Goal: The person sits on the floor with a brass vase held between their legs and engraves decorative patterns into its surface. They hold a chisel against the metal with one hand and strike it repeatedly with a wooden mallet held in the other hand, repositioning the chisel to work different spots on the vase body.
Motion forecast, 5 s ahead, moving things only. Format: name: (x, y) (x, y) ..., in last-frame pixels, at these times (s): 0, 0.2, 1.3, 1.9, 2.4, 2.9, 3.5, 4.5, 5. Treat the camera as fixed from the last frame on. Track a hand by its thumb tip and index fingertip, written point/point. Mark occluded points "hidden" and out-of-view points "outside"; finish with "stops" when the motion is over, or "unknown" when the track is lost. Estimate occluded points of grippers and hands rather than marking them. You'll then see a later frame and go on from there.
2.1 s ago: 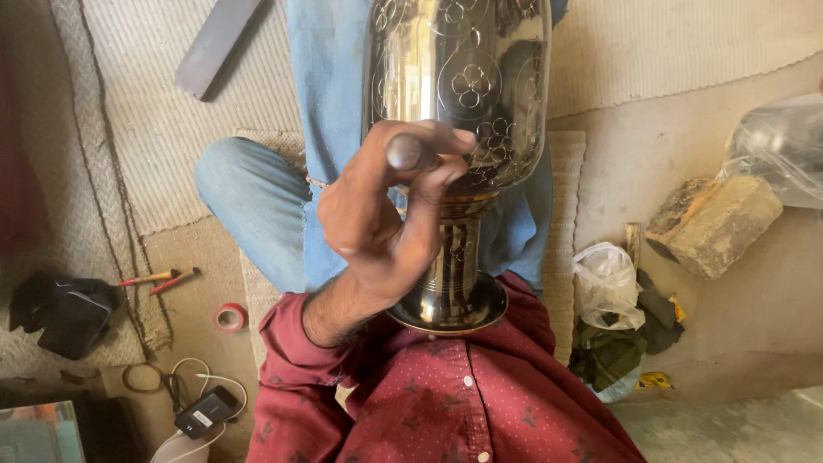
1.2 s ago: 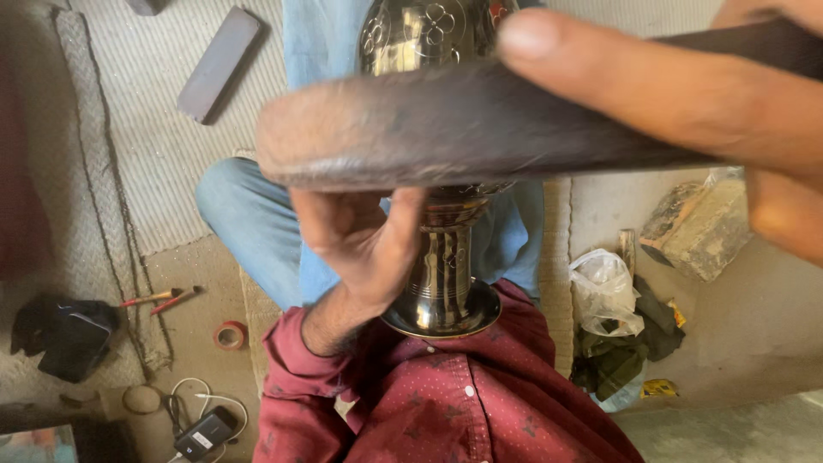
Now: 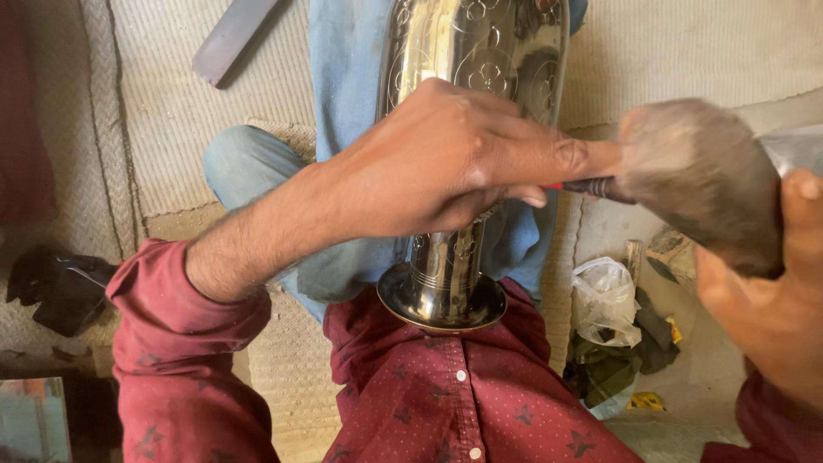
chisel with red band: (581, 188) (591, 203) (537, 129) (572, 181) (547, 154) (423, 163) hidden hidden (490, 158)
dark wooden mallet: (710, 183) (701, 218) (675, 199) (750, 275) (695, 130) (638, 152) (512, 202) (557, 118) (611, 130)
left hand: (501, 188)/(621, 156) (489, 198)/(627, 173) (513, 158)/(547, 100) (525, 191)/(616, 154) (513, 169)/(568, 128) (449, 160)/(446, 146) (425, 190)/(388, 178) (452, 160)/(450, 146) (476, 170)/(502, 144)
right hand: (697, 227)/(722, 221) (708, 242)/(736, 225) (522, 234)/(595, 169) (723, 247)/(753, 241) (758, 193)/(744, 166) (744, 166)/(731, 104) (657, 216)/(529, 184) (719, 175)/(677, 78) (695, 183)/(730, 89)

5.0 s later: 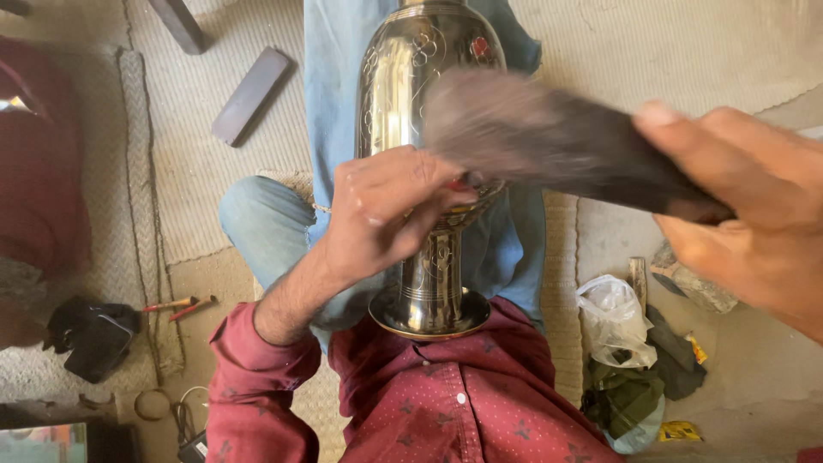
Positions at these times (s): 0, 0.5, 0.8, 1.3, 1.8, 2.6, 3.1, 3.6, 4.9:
chisel with red band: (465, 181) (518, 211) (524, 222) (476, 176) (454, 202) hidden hidden hidden (448, 148)
dark wooden mallet: (572, 148) (757, 250) (666, 236) (649, 215) (623, 147) (554, 220) (578, 203) (611, 233) (734, 143)
left hand: (456, 194)/(471, 167) (466, 207)/(520, 182) (476, 212)/(532, 199) (470, 195)/(494, 166) (439, 199)/(449, 187) (443, 230)/(409, 198) (442, 206)/(446, 195) (439, 212)/(510, 199) (455, 177)/(448, 115)
right hand: (661, 189)/(662, 101) (677, 230)/(710, 223) (672, 241)/(692, 225) (645, 231)/(711, 213) (674, 216)/(668, 157) (702, 240)/(613, 184) (715, 248)/(677, 184) (666, 250)/(651, 201) (640, 235)/(720, 171)

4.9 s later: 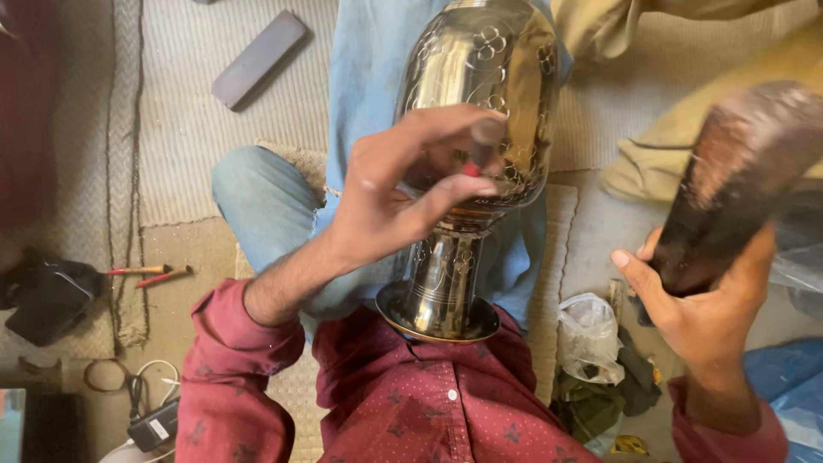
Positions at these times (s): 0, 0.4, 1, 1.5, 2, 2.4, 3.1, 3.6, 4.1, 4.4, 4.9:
chisel with red band: (480, 150) (518, 178) (574, 213) (571, 231) (582, 254) (574, 261) (564, 253) (566, 242) (599, 179) (584, 238) (580, 248)
dark wooden mallet: (733, 186) (807, 250) (810, 259) (804, 268) (778, 320) (748, 366) (765, 376) (721, 300) (791, 304) (777, 298) (797, 358)
left hand: (480, 180)/(487, 117) (516, 200)/(531, 147) (533, 208)/(596, 188) (523, 208)/(586, 211) (539, 240)/(592, 230) (552, 244)/(581, 248) (538, 251)/(612, 259) (531, 243)/(603, 233) (582, 194)/(656, 149) (532, 239)/(623, 232) (537, 247)/(629, 249)
right hand: (631, 261)/(716, 211) (718, 265)/(776, 254) (737, 275)/(769, 272) (724, 271)/(749, 272) (673, 277)/(711, 282) (640, 262)/(712, 280) (676, 261)/(725, 281) (657, 283)/(693, 278) (675, 271)/(791, 276) (676, 278)/(787, 281) (690, 280)/(744, 293)

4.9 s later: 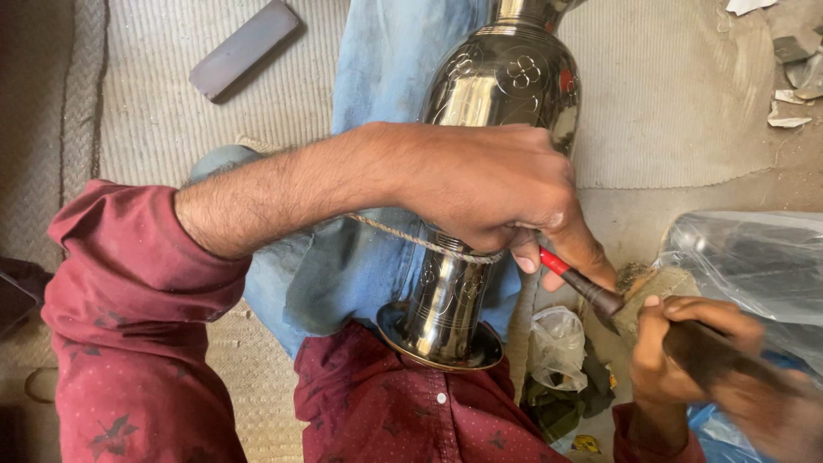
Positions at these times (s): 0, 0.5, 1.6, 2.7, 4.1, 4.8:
chisel with red band: (575, 279) (581, 258) (472, 206) (547, 234) (547, 215) (457, 179)
dark wooden mallet: (746, 379) (761, 349) (616, 179) (775, 259) (763, 276) (623, 137)
left hand: (533, 274)/(622, 284) (533, 261)/(611, 235) (483, 213)/(476, 184) (515, 249)/(575, 219) (503, 224)/(581, 180) (482, 207)/(455, 152)
right hand: (658, 303)/(705, 318) (667, 296)/(764, 280) (751, 218)/(689, 150) (670, 277)/(698, 255) (683, 274)/(728, 269) (713, 208)/(717, 125)

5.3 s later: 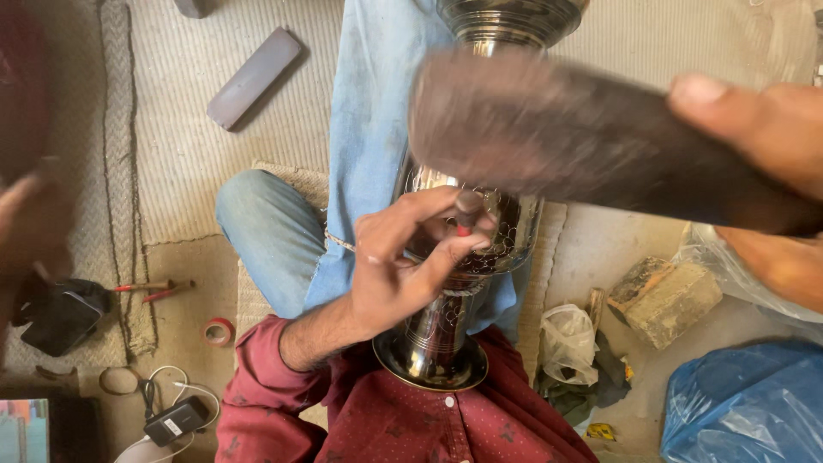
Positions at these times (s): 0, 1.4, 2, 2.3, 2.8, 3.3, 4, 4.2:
chisel with red band: (465, 217) (540, 262) (555, 277) (553, 274) (533, 230) (496, 220) (463, 211) (489, 209)
dark wooden mallet: (604, 144) (666, 284) (738, 344) (756, 338) (737, 212) (621, 183) (588, 126) (610, 155)
left hand: (470, 238)/(464, 195) (513, 284)/(576, 247) (516, 288)/(606, 288) (512, 289)/(592, 272) (501, 249)/(559, 203) (484, 238)/(496, 182) (478, 235)/(461, 191) (487, 242)/(489, 182)
right hand: (691, 202)/(665, 119) (660, 304)/(727, 264) (684, 312)/(779, 313) (664, 305)/(702, 302) (684, 257)/(711, 222) (670, 229)/(686, 133) (716, 186)/(651, 93) (688, 209)/(663, 137)

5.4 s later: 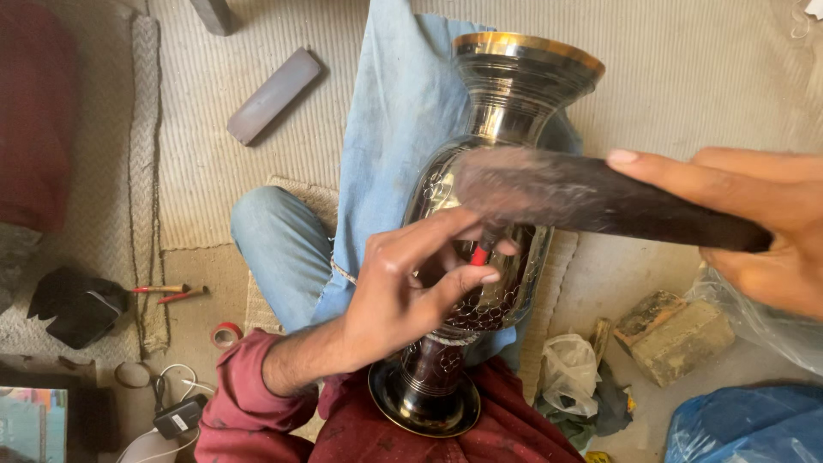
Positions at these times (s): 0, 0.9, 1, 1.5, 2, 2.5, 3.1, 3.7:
chisel with red band: (485, 247) (538, 278) (547, 282) (547, 342) (556, 320) (542, 273) (520, 255) (466, 219)
dark wooden mallet: (611, 199) (652, 277) (725, 270) (737, 415) (760, 370) (766, 337) (628, 225) (594, 156)
left hand: (489, 275)/(490, 206) (512, 293)/(567, 259) (526, 309)/(587, 272) (505, 340)/(595, 370) (503, 310)/(601, 327) (512, 294)/(572, 245) (512, 278)/(552, 222) (487, 251)/(467, 189)
right hand: (697, 233)/(634, 153) (646, 322)/(697, 259) (637, 320)/(700, 270) (680, 368)/(720, 379) (664, 330)/(703, 318) (735, 317)/(758, 326) (662, 275)/(679, 200) (672, 209)/(640, 115)

